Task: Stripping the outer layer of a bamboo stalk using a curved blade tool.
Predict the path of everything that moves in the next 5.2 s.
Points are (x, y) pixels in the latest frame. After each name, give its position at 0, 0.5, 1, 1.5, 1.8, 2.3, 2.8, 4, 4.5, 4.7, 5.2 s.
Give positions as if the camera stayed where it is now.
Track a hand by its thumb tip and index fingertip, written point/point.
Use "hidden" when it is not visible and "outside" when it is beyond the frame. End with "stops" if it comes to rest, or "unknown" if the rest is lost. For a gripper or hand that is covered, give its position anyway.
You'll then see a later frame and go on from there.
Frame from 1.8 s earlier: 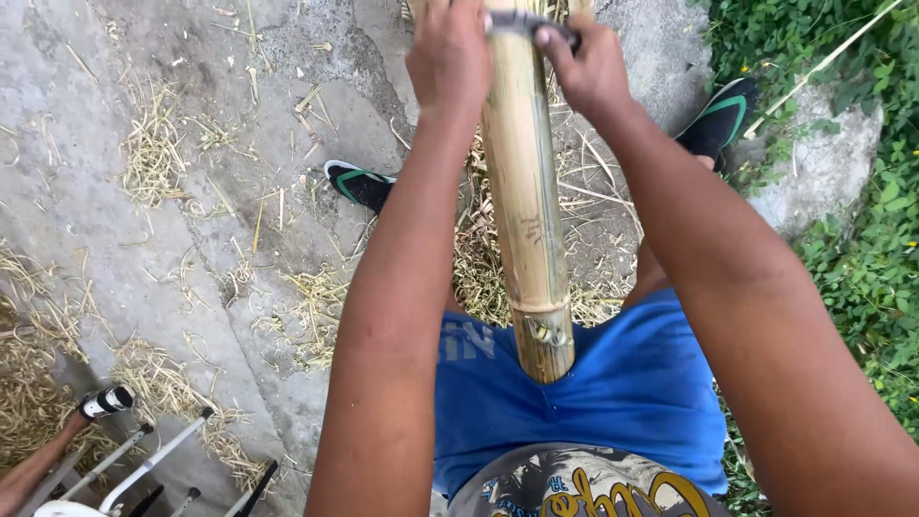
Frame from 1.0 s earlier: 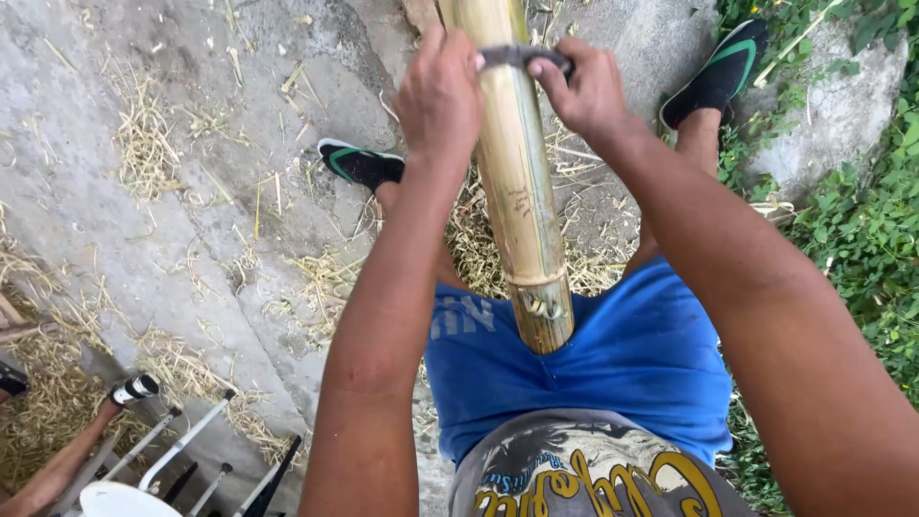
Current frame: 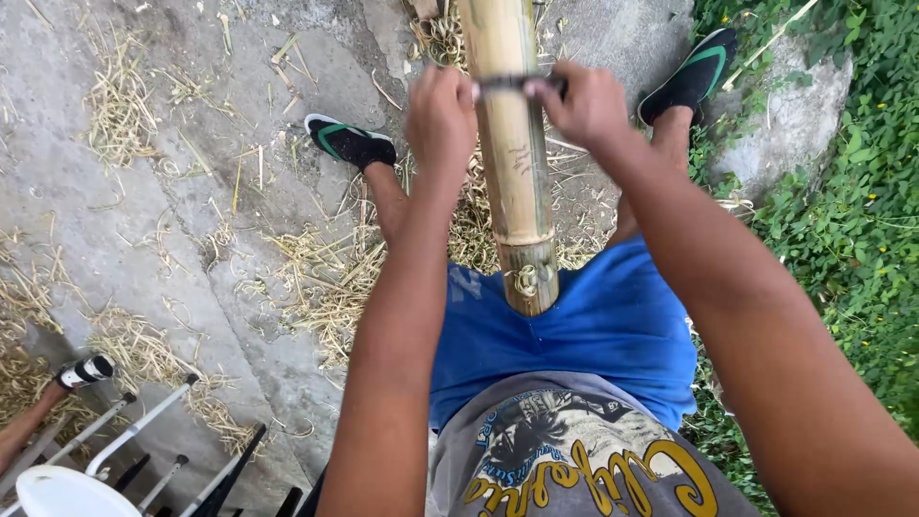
curved blade knife: (517, 82) (530, 135) (528, 129) (518, 69) (543, 211) (514, 78) (524, 144) (631, 192) (633, 111) (534, 99) outside
thick bamboo stalk: (514, 155) (514, 155) (514, 155) (514, 155) (514, 155) (514, 155) (514, 155) (524, 159) (543, 137) stops
left hand: (470, 89)/(462, 96) (483, 141)/(479, 150) (486, 139)/(483, 146) (480, 77)/(468, 87) (503, 213)/(497, 220) (482, 86)/(476, 92) (485, 146)/(477, 152) (553, 256)/(509, 208) (539, 240)/(534, 190) (525, 182)/(462, 132) outside
right hand: (528, 88)/(557, 91) (538, 142)/(569, 144) (541, 134)/(573, 126) (528, 77)/(566, 77) (551, 213)/(582, 211) (528, 84)/(565, 83) (531, 149)/(565, 148) (648, 223)/(629, 251) (648, 148)/(630, 178) (571, 112)/(583, 135) outside

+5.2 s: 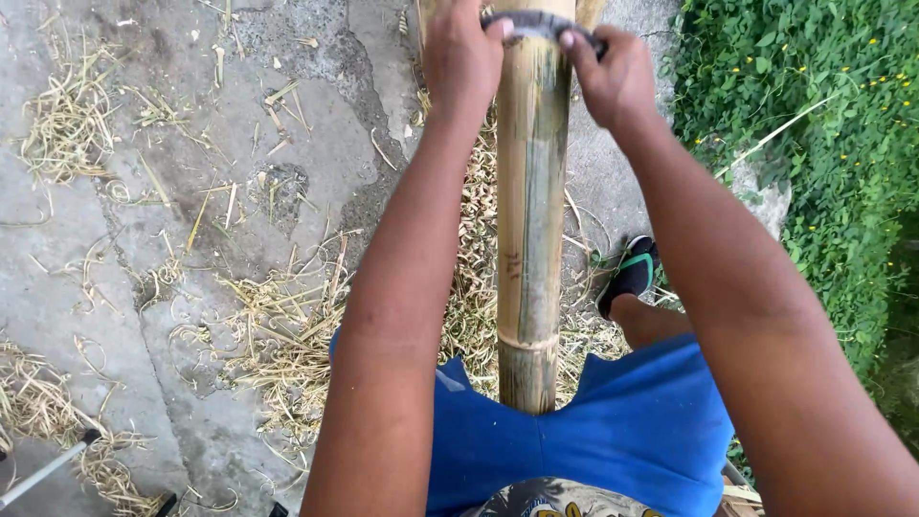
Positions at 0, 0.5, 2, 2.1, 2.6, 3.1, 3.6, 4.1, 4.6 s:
curved blade knife: (543, 23) (552, 41) (552, 341) (555, 340) (544, 142) (559, 77) (550, 203) (553, 340) (547, 263)
left hand: (506, 24)/(483, 17) (508, 33)/(491, 42) (518, 335)/(507, 334) (523, 344)/(512, 343) (510, 140)/(491, 144) (491, 65)/(475, 71) (515, 197)/(501, 205) (520, 336)/(507, 340) (511, 258)/(501, 258)
right hand: (563, 39)/(583, 64) (571, 49)/(597, 67) (567, 345)/(589, 347) (572, 347)/(593, 349) (560, 152)/(587, 158) (576, 75)/(593, 75) (563, 213)/(596, 219) (564, 348)/(588, 346) (561, 271)/(590, 269)

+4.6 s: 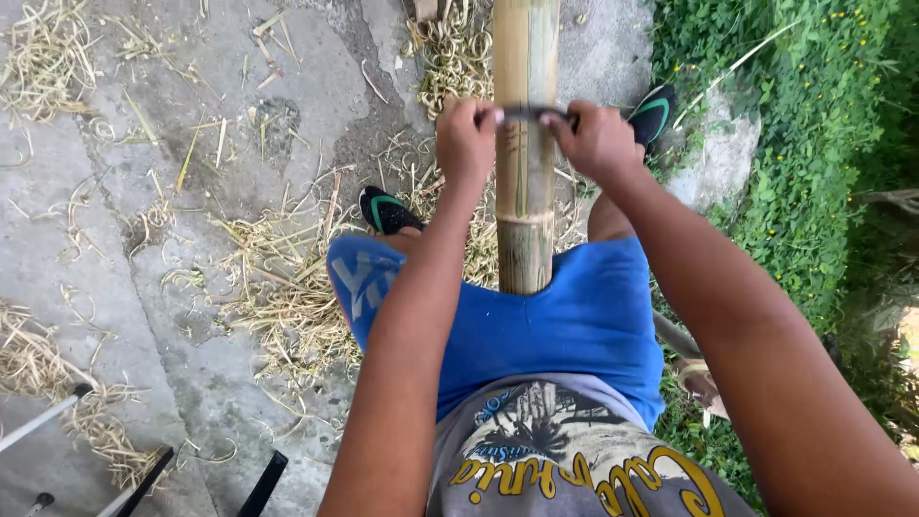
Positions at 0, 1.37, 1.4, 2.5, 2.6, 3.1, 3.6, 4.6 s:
curved blade knife: (531, 113) (528, 245) (527, 238) (517, 226) (519, 178) (516, 195) (524, 215) hidden
left hand: (497, 111)/(488, 110) (499, 243)/(490, 247) (497, 233)/(488, 237) (488, 220)/(479, 226) (487, 175)/(478, 180) (489, 191)/(477, 195) (497, 213)/(486, 216) outside
right hand: (544, 117)/(570, 122) (540, 252)/(562, 253) (539, 241)/(563, 242) (533, 232)/(553, 235) (531, 186)/(556, 189) (529, 199)/(555, 199) (538, 219)/(558, 223) unknown

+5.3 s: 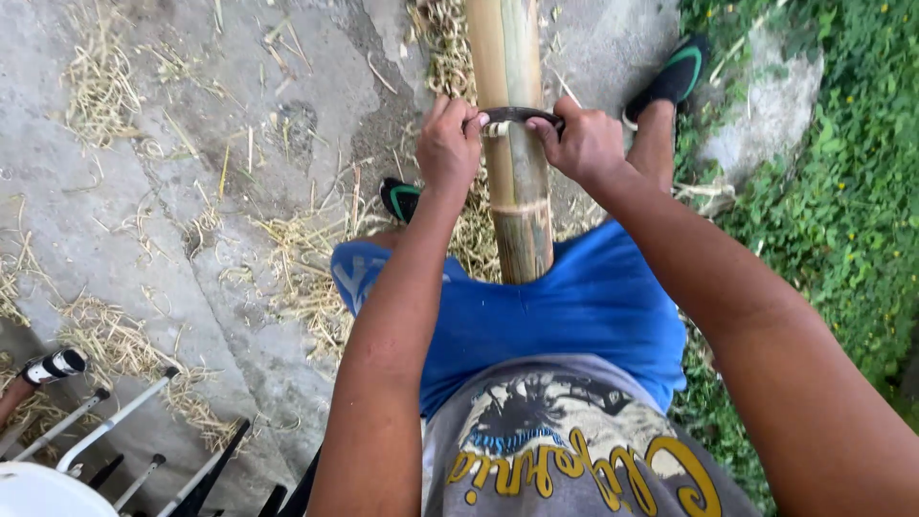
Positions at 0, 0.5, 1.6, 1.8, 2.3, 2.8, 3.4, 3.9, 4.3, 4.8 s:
curved blade knife: (518, 115) (526, 243) outside outside (519, 79) (531, 223) (521, 147) (529, 265) (525, 152) outside
left hand: (482, 120)/(469, 128) (498, 231)/(490, 239) unknown
right hand: (528, 121)/(559, 126) (544, 247)/(561, 250) outside outside (530, 84)/(556, 92) (542, 244)/(561, 248) (532, 156)/(562, 160) (540, 267)/(562, 267) (541, 155)/(559, 160) outside

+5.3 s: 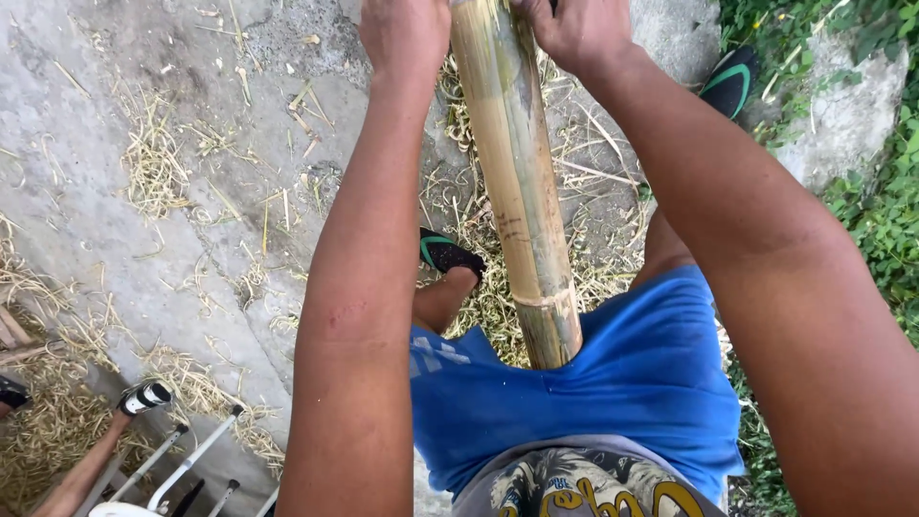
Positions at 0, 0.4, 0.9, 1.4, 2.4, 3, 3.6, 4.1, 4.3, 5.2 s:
curved blade knife: (510, 73) (520, 133) (540, 280) (551, 329) (541, 258) (534, 206) (552, 282) (482, 26) (479, 44) (513, 113)
left hand: outside (477, 133)/(463, 143) (500, 284)/(489, 295) (519, 330)/(507, 337) (437, 10)/(417, 17) (493, 212)/(484, 224) (518, 290)/(508, 296) (445, 36)/(429, 43) (446, 51)/(433, 64) (475, 119)/(460, 119)

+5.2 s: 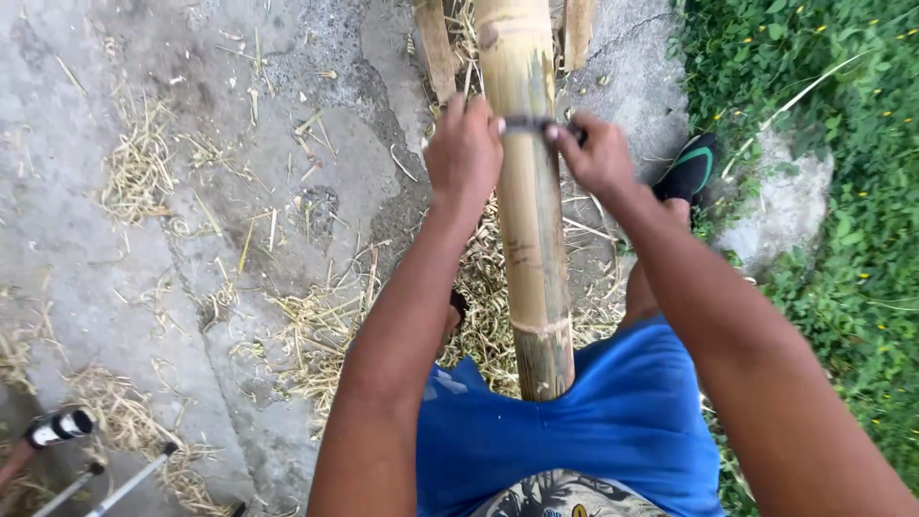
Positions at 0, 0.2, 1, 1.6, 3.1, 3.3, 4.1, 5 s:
curved blade knife: (530, 125) (521, 40) (530, 188) (541, 361) hidden (499, 22) (536, 329) (531, 285)
left hand: (499, 124)/(486, 124) (486, 38)/(473, 34) (493, 189)/(480, 195) (516, 353)/(503, 359) outside (462, 1)/(442, 4) (508, 334)/(496, 339) (493, 290)/(484, 298)
right hand: (550, 131)/(567, 145) (539, 53)/(552, 71) (541, 196)/(568, 202) (561, 357)/(570, 352) unknown

